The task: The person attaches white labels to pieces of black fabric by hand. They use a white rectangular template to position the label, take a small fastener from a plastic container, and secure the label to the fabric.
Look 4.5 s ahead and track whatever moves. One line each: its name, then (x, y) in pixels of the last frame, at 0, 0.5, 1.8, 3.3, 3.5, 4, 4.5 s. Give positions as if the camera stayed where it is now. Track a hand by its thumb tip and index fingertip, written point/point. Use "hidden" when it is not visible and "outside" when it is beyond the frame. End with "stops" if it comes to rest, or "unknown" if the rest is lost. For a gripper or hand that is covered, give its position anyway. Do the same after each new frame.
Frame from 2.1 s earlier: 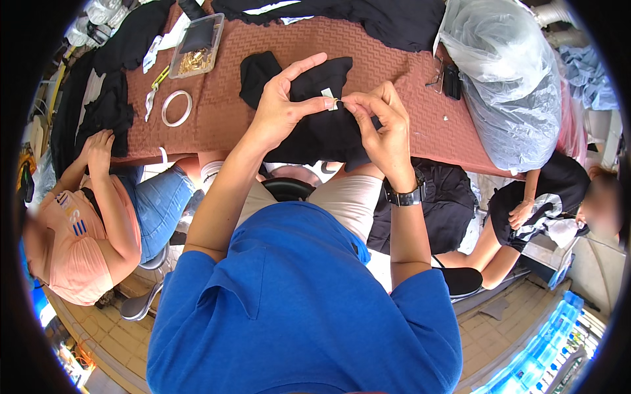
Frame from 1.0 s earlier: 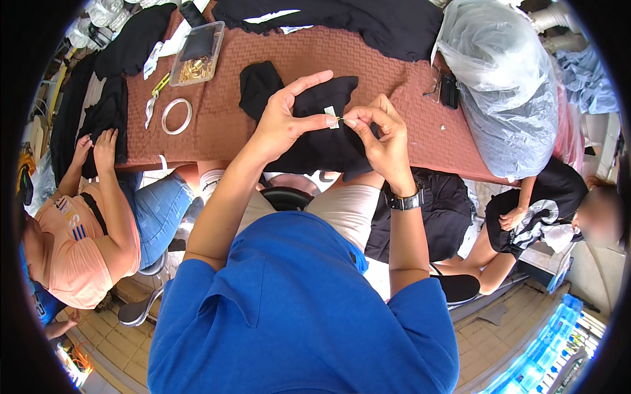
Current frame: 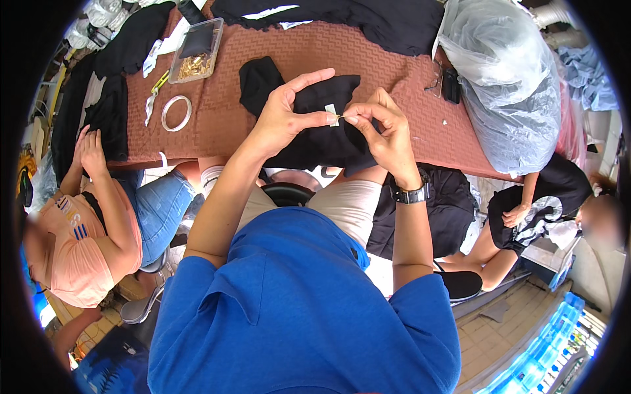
sewing needle with thread: (341, 116) (341, 118) (339, 113) (331, 108) (329, 109) (335, 108) (342, 107)
left hand: (332, 120)/(334, 76) (333, 121)/(335, 76) (332, 117)/(330, 72) (328, 111)/(321, 68) (329, 112)/(322, 69) (327, 111)/(320, 68) (331, 107)/(320, 63)
right hand: (351, 119)/(347, 114) (350, 120)/(347, 115) (352, 119)/(346, 112) (342, 109)/(339, 103) (338, 111)/(337, 106) (400, 119)/(403, 115) (351, 115)/(347, 106)

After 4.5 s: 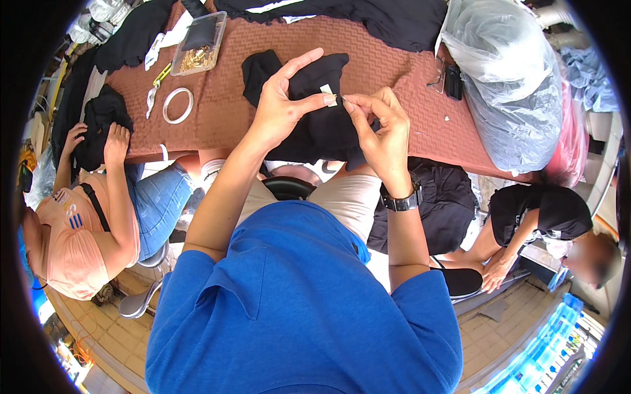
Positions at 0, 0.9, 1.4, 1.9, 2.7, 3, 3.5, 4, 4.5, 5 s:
black garment with small label: (317, 122) (323, 126) (323, 126) (321, 104) (308, 117) (307, 117) (319, 133) (318, 127) (324, 109) (321, 111)
sewing needle with thread: (344, 99) (339, 102) hidden hidden (329, 111) (325, 105) (403, 108) (412, 130) (364, 104) (349, 93)
left hand: (333, 99)/(323, 55) (331, 105)/(333, 58) (335, 111)/(340, 60) (294, 62)/(290, 56) (285, 96)/(308, 97) (290, 101)/(311, 100) (324, 113)/(327, 110) (320, 101)/(327, 102) (319, 74)/(328, 76) (317, 81)/(324, 81)
right hand: (353, 107)/(349, 98) (349, 110)/(346, 99) (363, 71)/(354, 67) (332, 53)/(329, 56) (335, 118)/(336, 109) (336, 105)/(339, 102) (382, 101)/(385, 99) (388, 123)/(395, 120) (353, 102)/(358, 101) (340, 94)/(347, 97)

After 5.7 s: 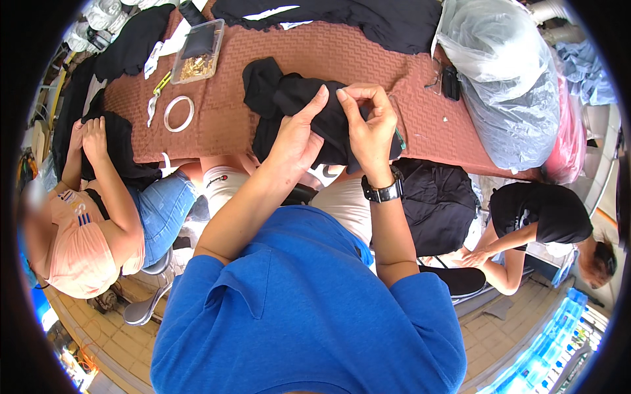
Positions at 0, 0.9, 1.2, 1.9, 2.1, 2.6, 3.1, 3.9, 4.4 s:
sewing needle with thread: (344, 90) (339, 92) (336, 92) (330, 92) (328, 92) (325, 90) stops
left hand: (322, 89)/(330, 89) (324, 92)/(332, 89) (324, 92)/(332, 89) (319, 90)/(325, 88) (315, 88)/(326, 90) (310, 85)/(329, 91) stops
right hand: (343, 95)/(352, 95) (335, 104)/(338, 94) (334, 104)/(337, 93) (329, 100)/(332, 92) (328, 100)/(329, 91) stops

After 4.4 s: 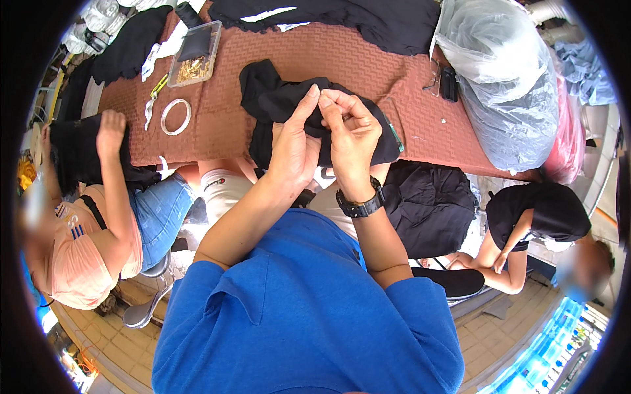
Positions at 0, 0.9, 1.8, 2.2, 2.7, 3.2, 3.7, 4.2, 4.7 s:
black garment with small label: (315, 118) (314, 119) (313, 121) (313, 120) (319, 117) (317, 124) (317, 129) (319, 130) (310, 125)
left hand: (307, 92)/(323, 94) (306, 92)/(318, 93) (315, 95)/(319, 93) (313, 89)/(315, 90) (308, 92)/(312, 88) (315, 96)/(316, 90) (323, 102)/(319, 93) (324, 104)/(316, 95) (311, 89)/(307, 88)
right hand: (322, 102)/(322, 92) (319, 102)/(319, 94) (325, 100)/(324, 96) (324, 102)/(327, 97) (351, 98)/(358, 89) (330, 100)/(331, 101) (353, 98)/(352, 95) (346, 91)/(345, 89) (329, 113)/(333, 109)

